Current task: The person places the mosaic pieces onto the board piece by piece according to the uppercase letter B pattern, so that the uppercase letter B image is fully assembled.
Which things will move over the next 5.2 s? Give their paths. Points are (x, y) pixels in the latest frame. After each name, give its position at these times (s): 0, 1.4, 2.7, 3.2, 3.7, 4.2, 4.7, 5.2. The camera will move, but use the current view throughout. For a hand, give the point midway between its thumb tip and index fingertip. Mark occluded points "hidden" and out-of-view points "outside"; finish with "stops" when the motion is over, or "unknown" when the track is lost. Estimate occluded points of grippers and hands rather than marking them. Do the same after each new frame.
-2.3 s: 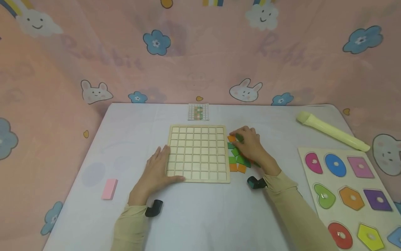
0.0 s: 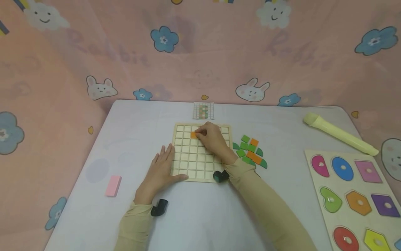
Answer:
light green square tile: (246, 139) (248, 141) (230, 136) (210, 138) (206, 135) (202, 135) stops
right hand: (202, 134) (251, 139) (235, 135) (217, 137) (213, 133) (210, 134) (215, 138) (237, 140)

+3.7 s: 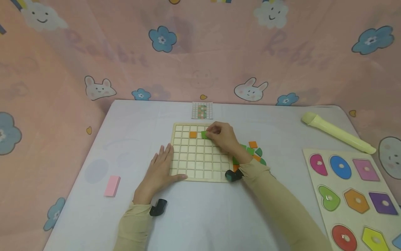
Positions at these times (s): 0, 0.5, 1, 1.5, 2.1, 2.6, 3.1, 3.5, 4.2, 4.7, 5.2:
dark green quarter-circle tile: (235, 145) (235, 145) hidden hidden (235, 145) (235, 145) (223, 138) (214, 135) (208, 135) stops
right hand: (211, 133) (208, 133) (213, 137) (235, 139) (238, 146) (239, 145) (227, 139) (219, 135) (213, 134) stops

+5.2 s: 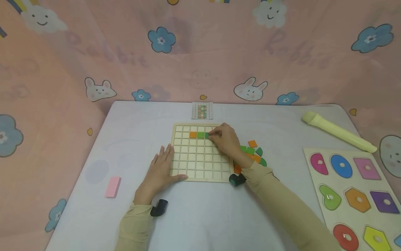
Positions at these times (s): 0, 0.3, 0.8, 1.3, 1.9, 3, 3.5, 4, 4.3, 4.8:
light green square tile: (243, 149) (243, 149) (243, 149) (243, 149) (242, 150) (207, 141) (194, 141) stops
right hand: (215, 136) (222, 137) (246, 138) (250, 147) (247, 150) (213, 140) (201, 141) (200, 140) (207, 139) (233, 138)

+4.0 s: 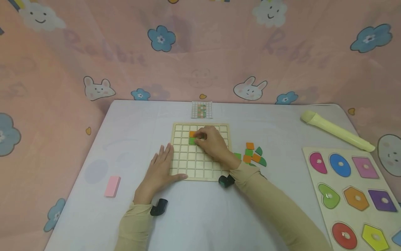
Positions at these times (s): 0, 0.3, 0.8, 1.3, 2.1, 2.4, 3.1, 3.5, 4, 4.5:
orange square tile: (250, 146) (250, 146) (250, 146) (250, 146) (251, 143) (242, 139) (214, 142) (210, 141) stops
right hand: (200, 139) (207, 138) (232, 138) (253, 147) (255, 143) (245, 138) (220, 139) (216, 139) (214, 140) (228, 142)

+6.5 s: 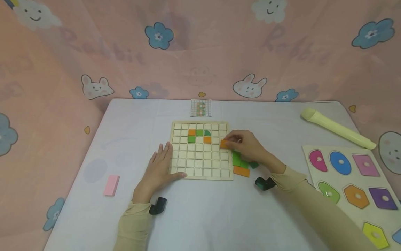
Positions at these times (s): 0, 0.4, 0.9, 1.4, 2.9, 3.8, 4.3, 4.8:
orange square tile: (224, 144) (206, 146) (195, 146) (191, 147) stops
light green square tile: (248, 151) (248, 151) (248, 151) (248, 151) (248, 151) (241, 148) (215, 145) (200, 146)
right hand: (230, 143) (213, 144) (201, 144) (198, 146) (249, 153) (245, 145) (220, 145) (207, 145)

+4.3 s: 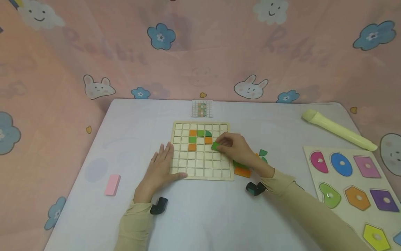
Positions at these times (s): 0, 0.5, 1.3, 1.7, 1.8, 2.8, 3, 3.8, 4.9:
light green square tile: (216, 146) (201, 147) stops
dark green quarter-circle tile: (263, 153) (263, 153) (263, 153) (263, 153) (263, 153) (264, 156) (264, 157) (258, 150) (213, 148)
right hand: (221, 145) (208, 145) (220, 145) (248, 151) (254, 154) (266, 157) (267, 157) (259, 153) (219, 146)

